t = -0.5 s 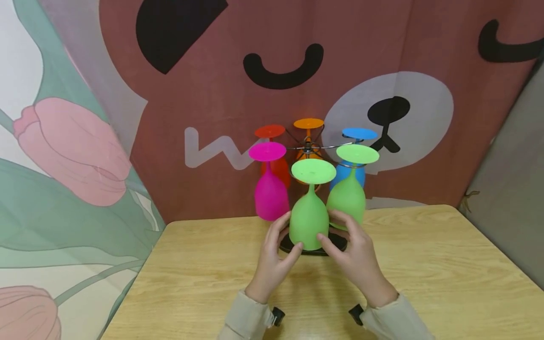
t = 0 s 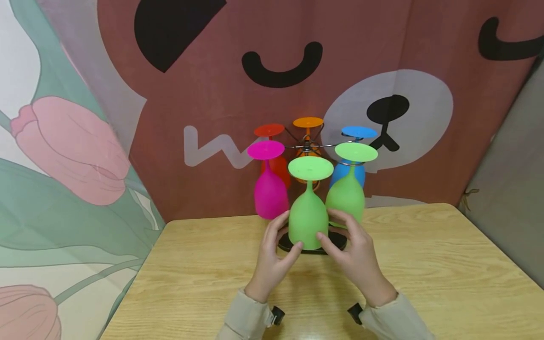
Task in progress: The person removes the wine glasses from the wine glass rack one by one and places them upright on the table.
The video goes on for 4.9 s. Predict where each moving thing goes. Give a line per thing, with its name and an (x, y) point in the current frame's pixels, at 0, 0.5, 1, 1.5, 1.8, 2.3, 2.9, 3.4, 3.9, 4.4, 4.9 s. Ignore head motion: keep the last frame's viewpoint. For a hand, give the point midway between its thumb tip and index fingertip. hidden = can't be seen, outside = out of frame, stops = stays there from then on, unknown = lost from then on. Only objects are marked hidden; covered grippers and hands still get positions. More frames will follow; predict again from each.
green plastic wine glass: (309, 212) (308, 212) (304, 212) (302, 211) (303, 210) (306, 208) (309, 208) (315, 207) (323, 209) (321, 214) (315, 225)
left hand: (299, 227) (298, 228) (295, 228) (293, 227) (293, 225) (296, 225) (299, 225) (304, 229) (307, 232) (304, 236) (303, 244)
right hand: (325, 223) (324, 224) (323, 225) (321, 227) (322, 226) (324, 224) (328, 222) (336, 219) (343, 219) (342, 225) (338, 234)

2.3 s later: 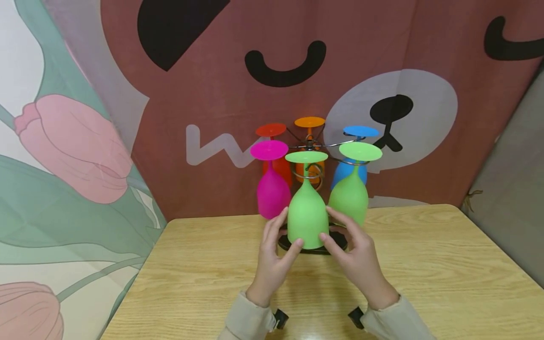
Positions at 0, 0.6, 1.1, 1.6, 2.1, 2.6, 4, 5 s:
green plastic wine glass: (308, 208) (311, 208) (317, 208) (325, 210) (322, 214) (317, 225) (311, 243) (311, 255)
left hand: (297, 225) (301, 225) (306, 230) (309, 232) (306, 236) (305, 244) (306, 256) (306, 258)
right hand: (326, 224) (330, 222) (337, 219) (345, 219) (344, 225) (340, 234) (331, 235) (335, 235)

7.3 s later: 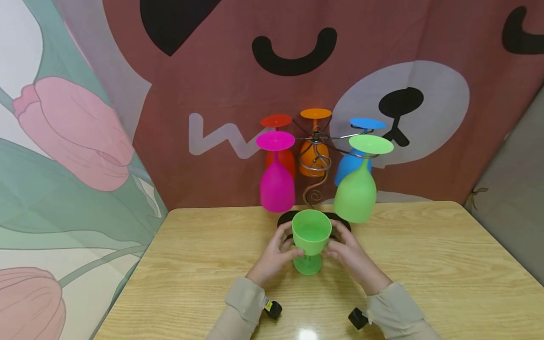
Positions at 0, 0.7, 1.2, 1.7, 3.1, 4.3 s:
left hand: (304, 235) (301, 231) (300, 231) (301, 231) (289, 228) (263, 185)
right hand: (326, 231) (326, 231) (326, 230) (326, 228) (331, 245) (299, 189)

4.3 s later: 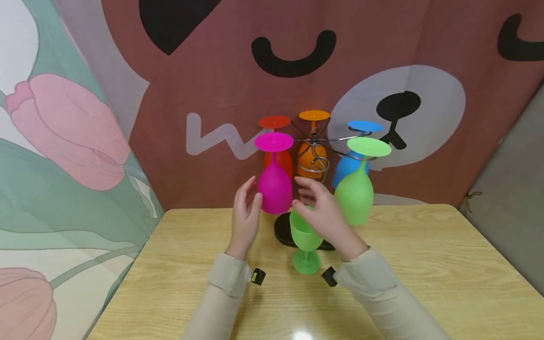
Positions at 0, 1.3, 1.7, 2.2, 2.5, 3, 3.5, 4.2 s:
pink plastic wine glass: (275, 181) (272, 179) (272, 179) (273, 178) (276, 178) (284, 182) (279, 194) (267, 215)
left hand: (260, 186) (260, 186) (259, 187) (260, 186) (263, 185) (270, 189) (264, 202) (253, 218)
right hand: (297, 190) (286, 182) (285, 181) (287, 181) (289, 182) (297, 186) (293, 200) (280, 221)

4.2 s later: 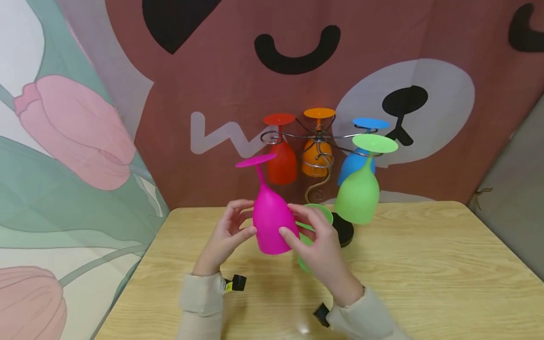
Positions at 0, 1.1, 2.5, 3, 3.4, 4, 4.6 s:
pink plastic wine glass: (272, 213) (270, 227) (267, 224) (273, 225) (275, 225) (280, 226) (282, 222)
right hand: (285, 220) (278, 229) (274, 234) (277, 236) (279, 237) (284, 238) (286, 238)

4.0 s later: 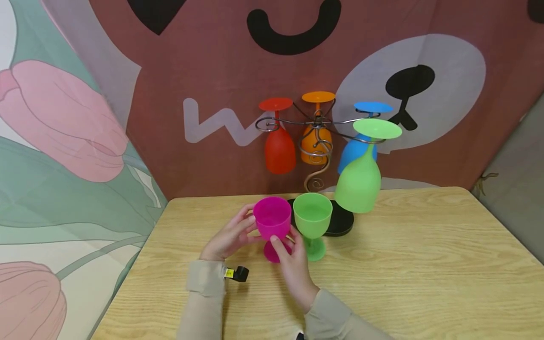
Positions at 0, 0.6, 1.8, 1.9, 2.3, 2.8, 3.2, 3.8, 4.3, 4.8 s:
left hand: (264, 213) (265, 210) (265, 209) (264, 209) (262, 207) (261, 204) (266, 206) (311, 207) (339, 189) (350, 185)
right hand: (283, 229) (285, 229) (285, 232) (286, 234) (287, 242) (305, 227) (342, 209) (390, 187) (390, 176) (384, 180)

